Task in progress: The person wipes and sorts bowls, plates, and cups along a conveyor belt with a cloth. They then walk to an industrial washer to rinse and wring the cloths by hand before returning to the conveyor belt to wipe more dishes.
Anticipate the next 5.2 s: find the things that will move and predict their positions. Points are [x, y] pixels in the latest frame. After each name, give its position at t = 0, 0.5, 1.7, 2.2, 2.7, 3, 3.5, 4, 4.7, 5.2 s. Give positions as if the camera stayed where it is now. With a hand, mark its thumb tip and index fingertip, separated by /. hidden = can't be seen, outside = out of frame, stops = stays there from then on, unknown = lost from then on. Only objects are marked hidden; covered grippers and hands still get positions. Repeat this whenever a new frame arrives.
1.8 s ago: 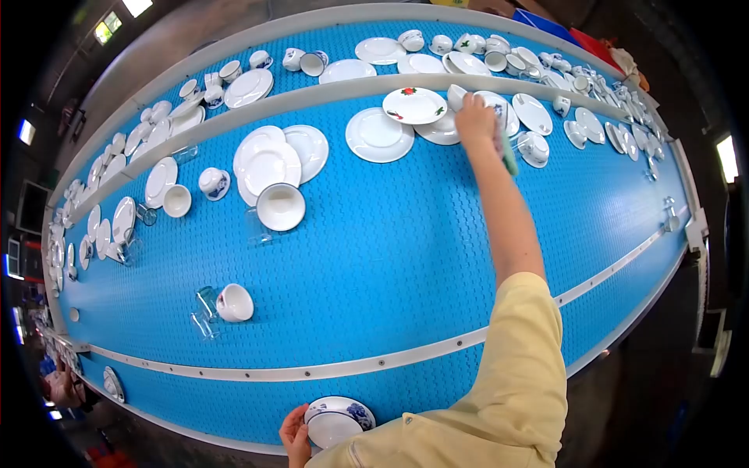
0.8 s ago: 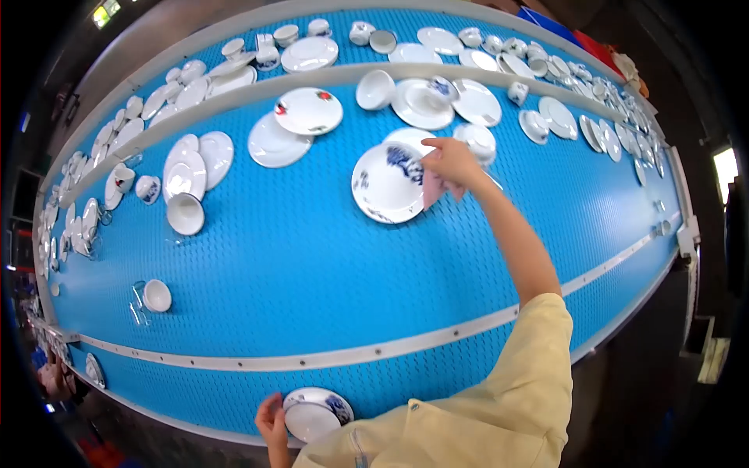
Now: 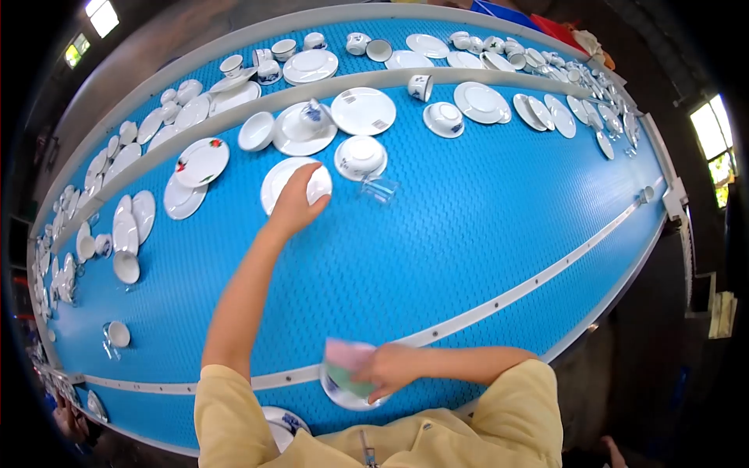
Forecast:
pink and green cloths: [349, 365] [482, 134] [517, 292] [522, 286] [549, 277] [566, 296] [581, 301] [602, 296] [641, 238] [654, 228]
blue-patterned white plate: [355, 380] [463, 385] stops
white bowl with blue pattern: [360, 158] [360, 156] [475, 378] stops
white bowl with blue pattern: [444, 118] [440, 116] [516, 258] [513, 259] [533, 258] [555, 280] [578, 271] [589, 272] [600, 271] [608, 270]
blue-patterned white plate: [303, 130] [303, 130] [306, 128] [301, 111] [562, 287] stops
blue-patterned white plate: hidden hidden hidden [333, 124] [333, 124] [307, 127] [463, 225] [501, 259] [637, 260] [651, 226]
left hand: [325, 197]/[319, 167] [379, 159]/[350, 131] [317, 147]/[320, 125] [291, 112]/[279, 119] [487, 180]/[478, 179] [310, 151]/[302, 133] [459, 260]/[458, 227] [487, 281]/[492, 248] [628, 255]/[622, 245] [582, 284]/[570, 281]
right hand: [367, 383]/[352, 365] [434, 132]/[454, 104] [534, 258]/[526, 249] [536, 254]/[520, 249] [556, 252]/[540, 244] [573, 269]/[561, 258] [595, 270]/[588, 257] [609, 268]/[600, 257] [637, 278]/[642, 252] [652, 239]/[654, 236]

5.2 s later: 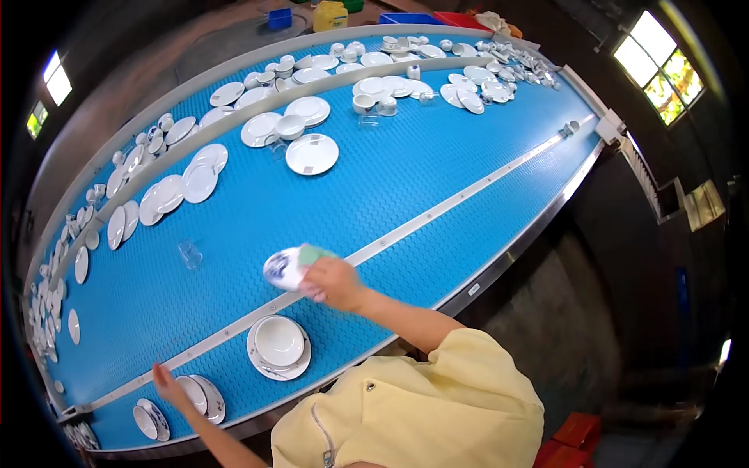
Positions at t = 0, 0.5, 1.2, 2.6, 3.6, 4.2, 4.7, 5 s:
pink and green cloths: [314, 264] [411, 223] [382, 158] [493, 184] [542, 148] [531, 130] [529, 142] [544, 164]
blue-patterned white plate: [152, 420] [162, 418] [202, 395] [380, 303] [438, 284] stops
white bowl with blue pattern: [145, 421] [154, 421] [193, 399] [379, 308] [447, 276] stops
blue-patterned white plate: [204, 400] [204, 400] [255, 385] [426, 273] [474, 260] stops
white bowl with blue pattern: [191, 397] [191, 397] [245, 377] [426, 261] [490, 238] stops
white bowl with blue pattern: [279, 342] [279, 342] [279, 342] [470, 226] [517, 213] stops
blue-patterned white plate: [279, 350] [279, 350] [279, 350] [469, 235] [510, 225] stops
blue-patterned white plate: [293, 268] [399, 202] [370, 155] [370, 145] stops
small blue-patterned cup: hidden hidden [387, 107] [387, 107] [387, 107] [453, 115] [527, 139] [544, 134]
left hand: [166, 368]/[158, 363] [177, 401]/[167, 406] [240, 387]/[229, 380] [457, 265]/[447, 258] [457, 133]/[439, 113] [453, 113]/[445, 112] [535, 138]/[518, 135] [547, 137]/[536, 131]
right hand: [311, 288]/[314, 282] [381, 239]/[384, 231] [373, 182]/[371, 176] [505, 205]/[497, 197] [540, 138]/[541, 143] [529, 124]/[523, 129] [526, 143]/[523, 134] [545, 169]/[540, 168]

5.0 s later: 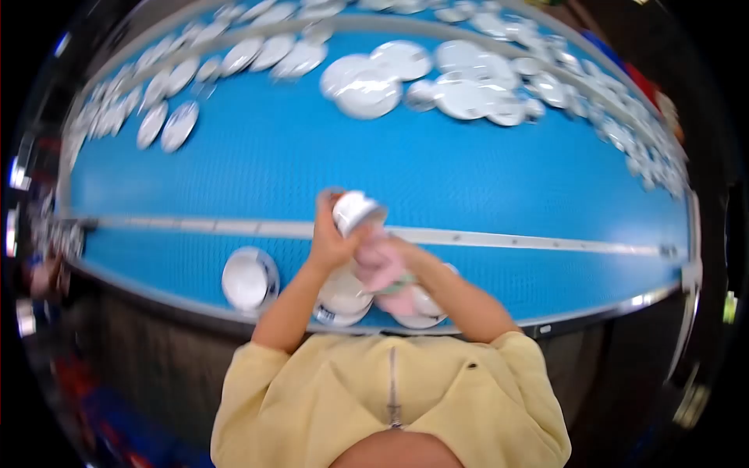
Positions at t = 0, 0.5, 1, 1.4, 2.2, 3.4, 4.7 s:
pink and green cloths: [384, 271] [392, 270] [488, 275] [565, 267] [587, 131] hidden [645, 249]
blue-patterned white plate: [252, 281] [252, 281] [345, 294] [442, 297] [613, 269] stops
white bowl with blue pattern: [245, 282] [245, 282] [350, 298] [460, 302] [621, 270] stops
small blue-patterned cup: [357, 213] [255, 289] [387, 303] [519, 299] [627, 270] stops
small blue-patterned cup: hidden hidden [596, 117] [596, 117] [599, 116] [627, 239] [612, 283]
left hand: [368, 224]/[345, 193] [256, 282]/[240, 267] [380, 297]/[366, 266] [508, 301]/[497, 271] [544, 231]/[542, 213] [641, 248]/[639, 230] [620, 279]/[621, 270]
right hand: [372, 280]/[360, 271] [394, 277]/[395, 264] [491, 282]/[488, 268] [567, 270]/[563, 259] [597, 122]/[598, 119] [626, 237]/[624, 223] [645, 250]/[646, 241]

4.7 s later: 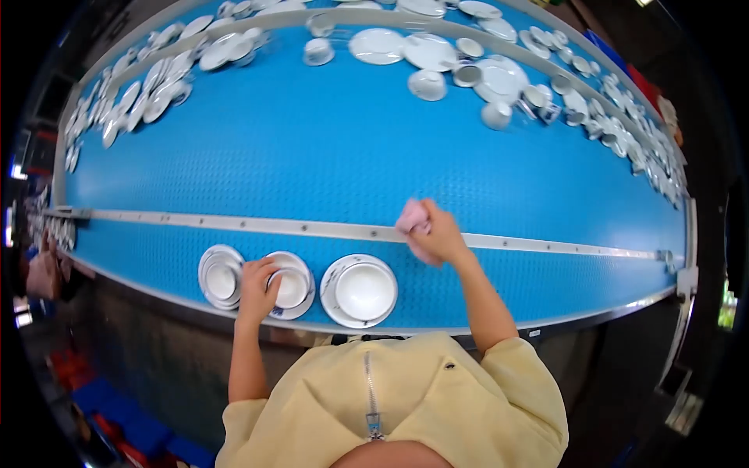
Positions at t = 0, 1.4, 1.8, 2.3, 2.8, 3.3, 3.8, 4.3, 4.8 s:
pink and green cloths: [414, 227] [603, 213] [598, 143] [613, 205] [618, 278] [648, 274] [655, 278] [647, 268] [648, 274]
blue-patterned white plate: [284, 287] [440, 301] [504, 264] stops
white bowl with blue pattern: [287, 284] [457, 303] [518, 259] stops
white bowl with blue pattern: [364, 291] [364, 291] [364, 291] [364, 291] [364, 291] [364, 291] [364, 291] [364, 291] [556, 254]
blue-patterned white plate: [358, 291] [358, 291] [358, 291] [358, 291] [358, 291] [358, 291] [358, 291] [358, 291] [546, 257]
small blue-patterned cup: [287, 288] [469, 306] [526, 256] stops
small blue-patterned cup: hidden [618, 134] [611, 129] [580, 204] [613, 248] [605, 232] [545, 279] [582, 262] [570, 256]
small blue-patterned cup: hidden [609, 137] [606, 134] [590, 229] [623, 260] [651, 291] [660, 276] [655, 264] hidden
left hand: [276, 280]/[273, 263] [531, 293]/[522, 263] [544, 241]/[537, 227] [592, 216]/[586, 222] [636, 266]/[631, 252] [636, 254]/[635, 244] [605, 294]/[607, 297] [631, 295]/[630, 293] [618, 298]/[619, 290]
right hand: [408, 229]/[418, 208] [601, 213]/[606, 196] [598, 140]/[603, 130] [593, 228]/[594, 219] [621, 250]/[614, 244] [646, 274]/[643, 273] [655, 274]/[653, 271] [649, 263]/[649, 253] [649, 272]/[650, 264]

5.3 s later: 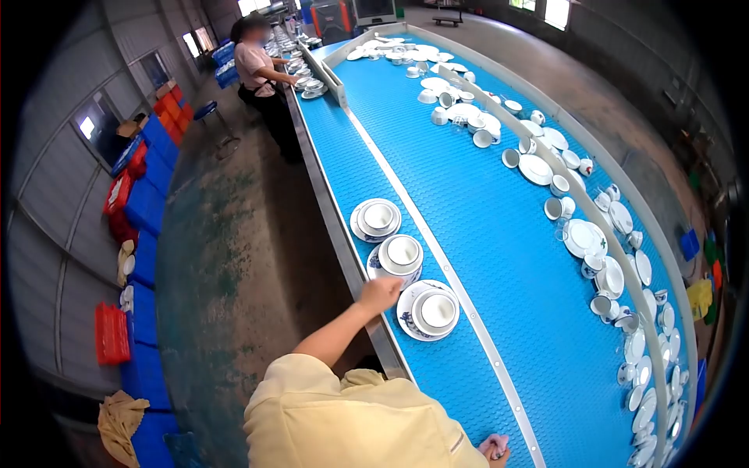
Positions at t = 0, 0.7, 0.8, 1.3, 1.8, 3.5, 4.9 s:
pink and green cloths: [495, 447] [501, 463] outside outside outside outside hidden
left hand: [400, 284]/[401, 282] [367, 315]/[354, 312] [370, 328]/[358, 323] [384, 365]/[372, 359] unknown
right hand: [494, 443]/[502, 441] [505, 463]/[512, 462] outside/[514, 466] outside outside outside unknown

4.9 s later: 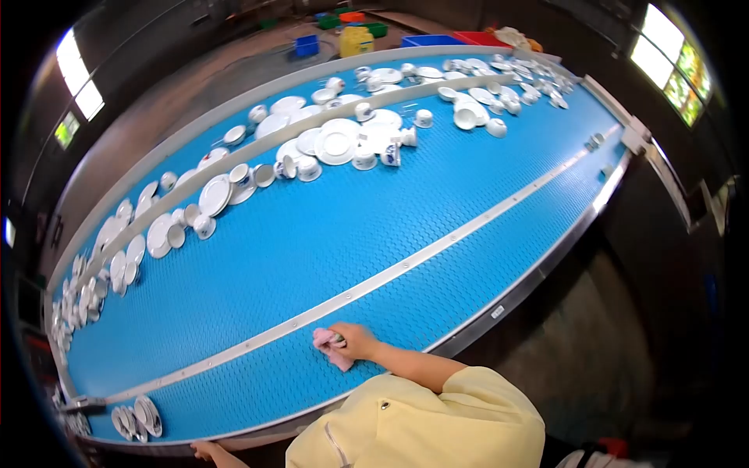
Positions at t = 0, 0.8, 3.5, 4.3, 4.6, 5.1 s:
pink and green cloths: [332, 347] [412, 318] hidden [510, 247] [502, 247] [503, 249]
right hand: [331, 349]/[328, 335] [411, 312]/[406, 302] unknown

